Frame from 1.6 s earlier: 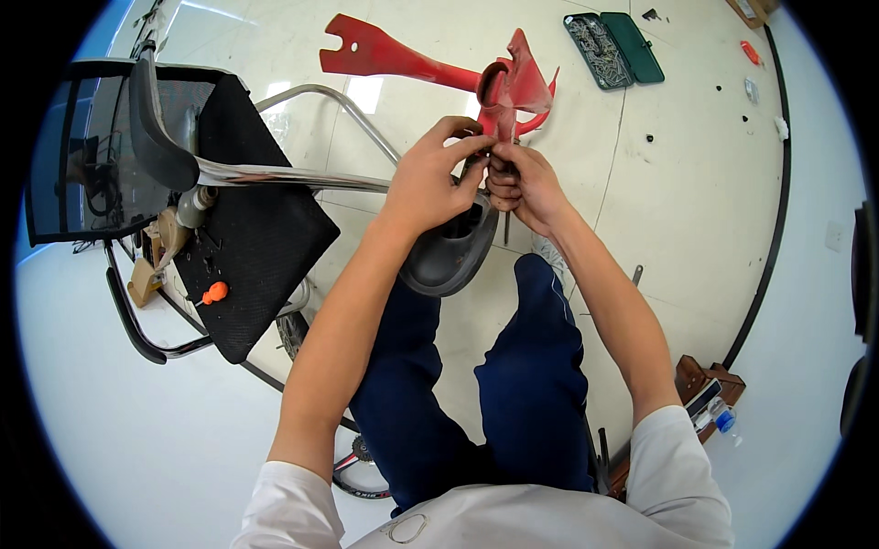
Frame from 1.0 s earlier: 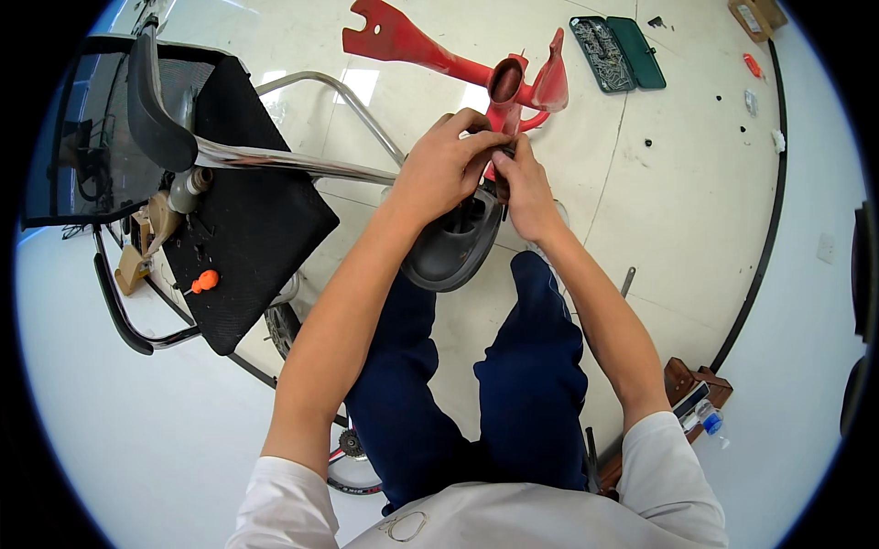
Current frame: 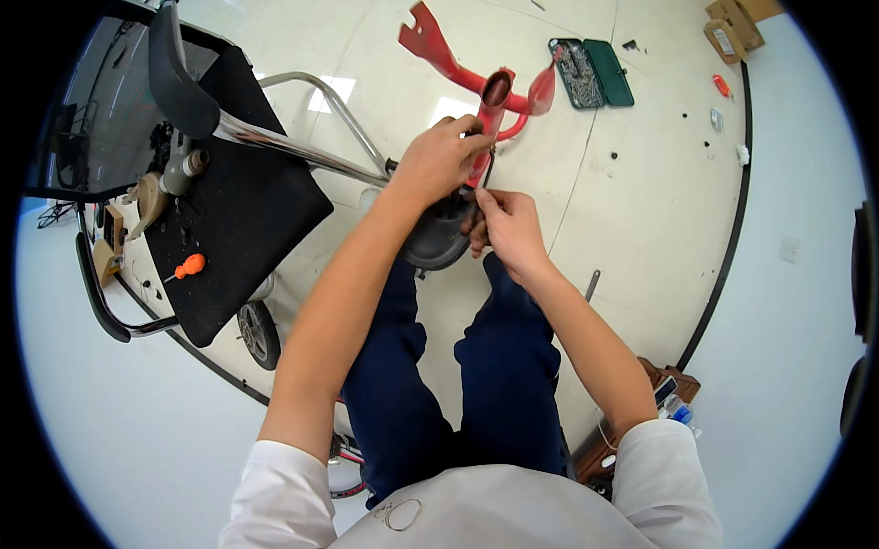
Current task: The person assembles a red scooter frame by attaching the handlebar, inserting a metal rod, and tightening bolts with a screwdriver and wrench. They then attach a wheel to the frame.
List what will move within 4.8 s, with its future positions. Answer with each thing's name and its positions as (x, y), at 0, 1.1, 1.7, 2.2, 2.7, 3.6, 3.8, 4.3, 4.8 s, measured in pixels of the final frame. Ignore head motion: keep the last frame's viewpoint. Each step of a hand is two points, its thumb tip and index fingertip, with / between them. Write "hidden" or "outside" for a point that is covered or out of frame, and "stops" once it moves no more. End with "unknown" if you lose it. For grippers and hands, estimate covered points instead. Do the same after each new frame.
black L-shaped hex key: (488, 176) (504, 167) (496, 146) (517, 154) (499, 161) (487, 189) (474, 193) (472, 193) (468, 208)
right hand: (479, 191)/(464, 206) (512, 175)/(517, 164) (506, 132)/(508, 135) (505, 160)/(504, 149) (497, 166)/(488, 154) (498, 164)/(496, 152) (496, 167)/(494, 153) (486, 176)/(489, 160) (449, 209)/(471, 206)

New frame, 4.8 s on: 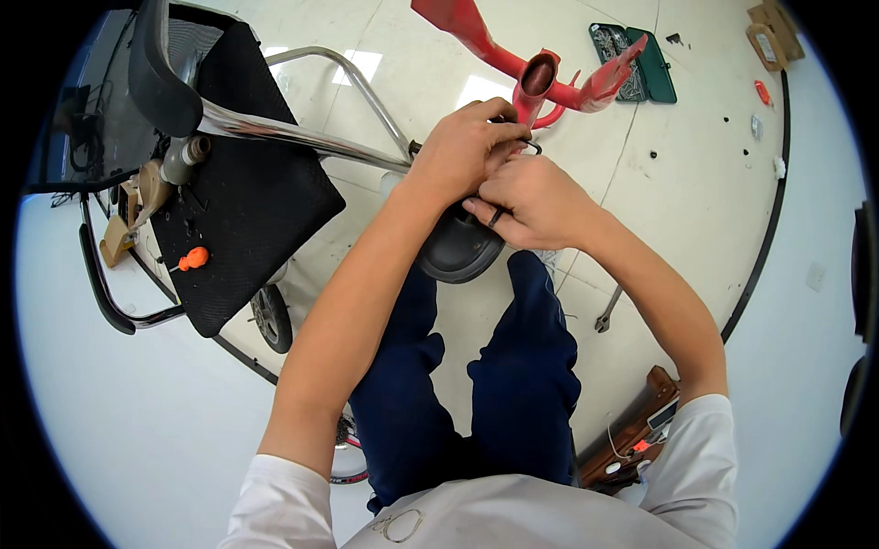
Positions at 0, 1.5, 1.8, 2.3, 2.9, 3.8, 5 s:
black L-shaped hex key: (500, 210) (528, 147) (538, 147) (549, 163) (554, 170) (543, 142) (548, 138)
black bike saddle with post: (459, 247) (482, 244) (483, 240) (473, 243) (468, 240) stops
left hand: (508, 145)/(524, 133) (524, 153)/(500, 153) (525, 152)/(500, 152) (521, 147)/(505, 129) (521, 173)/(536, 159) (513, 143)/(507, 123) (503, 146)/(502, 120)
right hand: (478, 211)/(503, 207) (558, 160)/(575, 176) (584, 150)/(588, 173) (628, 155)/(616, 180) (601, 219)/(582, 203) (539, 150)/(541, 143) (549, 146)/(547, 144)

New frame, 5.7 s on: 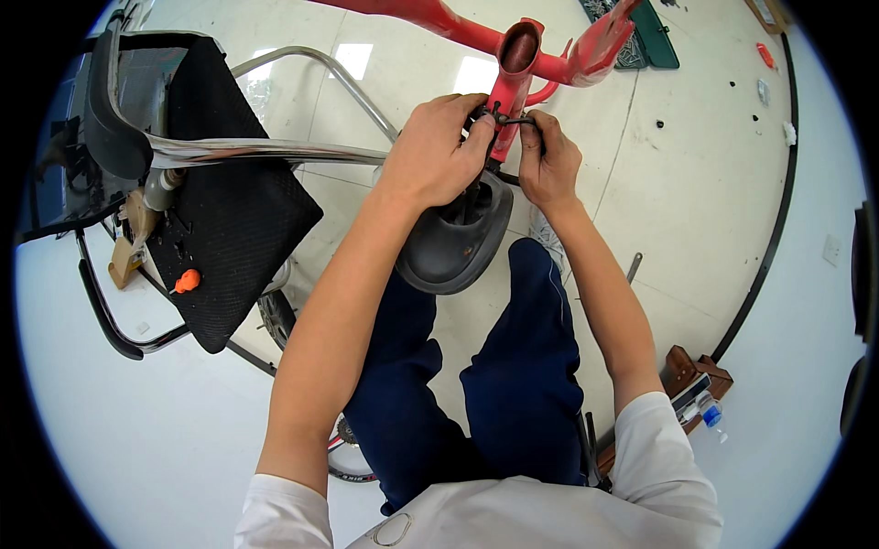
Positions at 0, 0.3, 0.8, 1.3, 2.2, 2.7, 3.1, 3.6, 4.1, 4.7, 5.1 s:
red bike frame: (515, 66) (513, 67) (509, 56) (507, 66) (515, 64) (521, 56) (523, 56) (524, 52) stops
black L-shaped hex key: (522, 122) (519, 124) (510, 130) (508, 141) (528, 139) (536, 144) (538, 142) (537, 133) (541, 134) (548, 132) (543, 117)
black bike saddle with post: (455, 244) (451, 244) (450, 237) (447, 243) (458, 238) (471, 235) (476, 234) (493, 213) (504, 209) (497, 196) (497, 198)
left hand: (490, 118)/(484, 110) (492, 116)/(482, 119) (492, 110)/(483, 106) (490, 149)/(482, 119) (505, 143)/(479, 120) (513, 122)/(510, 100) (513, 121)/(512, 104) (499, 145)/(468, 137) (492, 147)/(475, 137) stops
right hand: (520, 126)/(525, 114) (516, 127)/(523, 115) (514, 129)/(518, 116) (495, 143)/(506, 137) (510, 126)/(507, 141) (535, 149)/(527, 160) (531, 161)/(535, 184) (533, 148)/(529, 168) (534, 150)/(535, 190) (543, 134)/(552, 150) (542, 113)/(543, 131)

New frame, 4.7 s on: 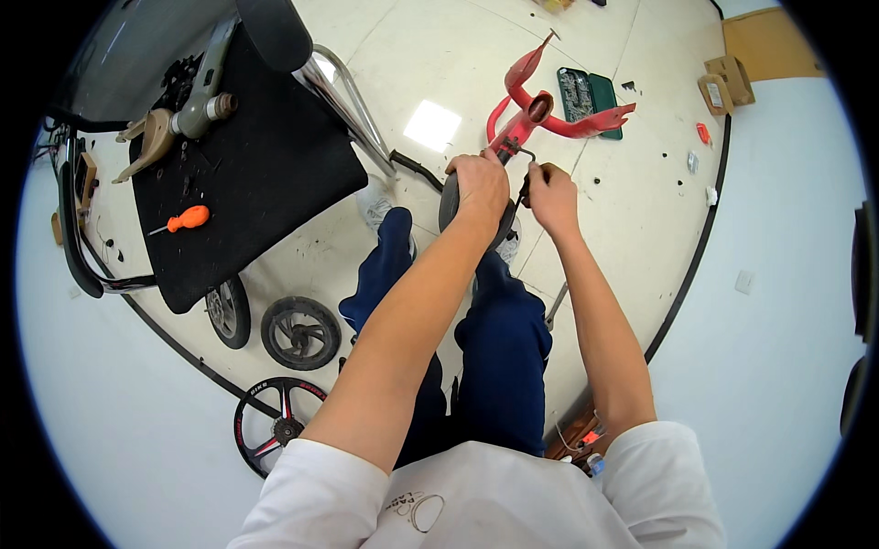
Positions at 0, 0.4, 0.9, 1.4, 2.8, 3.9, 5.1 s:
black L-shaped hex key: (530, 167) (528, 157) (532, 155) (529, 171) (536, 168) (529, 201) (562, 158)
black bike saddle with post: (481, 209) (481, 210) (484, 210) (483, 207) (485, 219) (479, 219) (489, 238)
left hand: (491, 174)/(477, 161) (488, 172)/(478, 161) (491, 171)/(481, 163) (494, 171)/(483, 160) (507, 138)/(508, 133) (503, 141)/(502, 138) (510, 161)/(504, 152)
right hand: (528, 168)/(528, 181) (530, 154)/(523, 168) (535, 153)/(524, 166) (536, 148)/(525, 168) (540, 159)/(533, 172) (530, 197)/(527, 207) (536, 166)/(534, 167)

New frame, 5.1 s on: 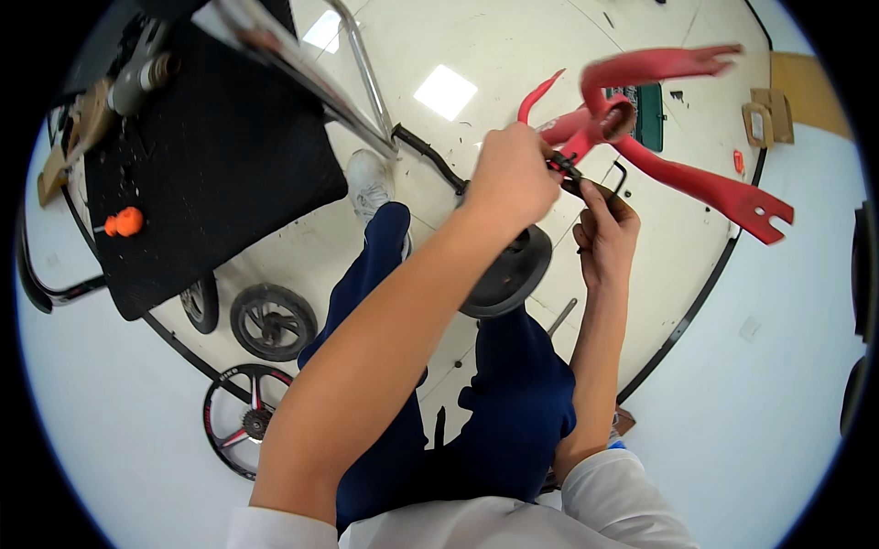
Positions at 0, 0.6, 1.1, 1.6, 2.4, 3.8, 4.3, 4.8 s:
red bike frame: (604, 126) (604, 119) (605, 105) (600, 108) (597, 99) (607, 93) stops
black L-shaped hex key: (619, 183) (604, 167) (601, 148) (588, 143) (560, 152) (584, 174) (563, 165) (577, 148)
black bike saddle with post: (508, 270) (529, 265) (529, 251) (509, 241) (508, 231) (494, 246) (493, 224) (524, 201)
left hand: (555, 175)/(547, 159) (564, 180)/(558, 174) (549, 182)/(547, 174) (521, 196)/(513, 157) (507, 202)/(482, 167) (492, 218)/(466, 175) (488, 172)/(464, 153) (522, 142)/(494, 117)
right hand: (586, 186)/(580, 184) (604, 180)/(584, 170) (574, 137)/(563, 163) (561, 133)/(555, 154) (579, 130)/(543, 125) (584, 104)/(574, 119) (583, 100)/(558, 111) (580, 112)/(551, 128)

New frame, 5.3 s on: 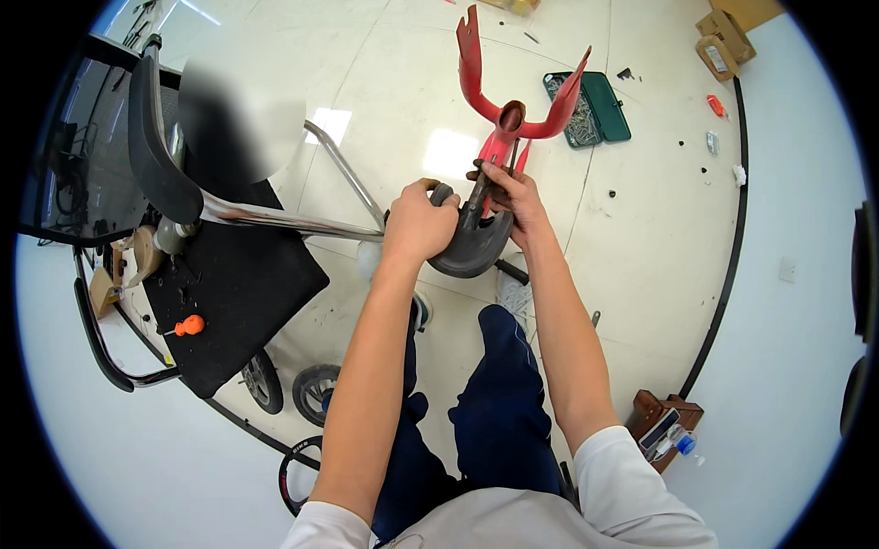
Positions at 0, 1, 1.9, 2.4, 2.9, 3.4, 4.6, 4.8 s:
red bike frame: (508, 126) (496, 117) (504, 108) (501, 99) (502, 102) (498, 99) (489, 91) (492, 88)
black L-shaped hex key: (514, 165) (511, 161) (523, 145) (519, 137) (522, 131) (521, 137) (520, 148) (515, 178)
black bike saddle with post: (471, 244) (443, 234) (446, 234) (453, 225) (465, 233) (463, 230) (444, 198) (443, 197)
left hand: (450, 199)/(433, 191) (468, 159)/(470, 149) (483, 144)/(492, 126) (485, 139)/(487, 125) (483, 145)/(482, 142) (479, 138)/(477, 139) (419, 175)/(415, 170) (420, 184)/(418, 175)
right hand: (487, 165)/(480, 167) (484, 170)/(485, 160) (496, 153)/(505, 133) (494, 146)/(497, 131) (493, 132)/(492, 151) (502, 132)/(493, 149) (507, 152)/(494, 162) (495, 195)/(492, 185)

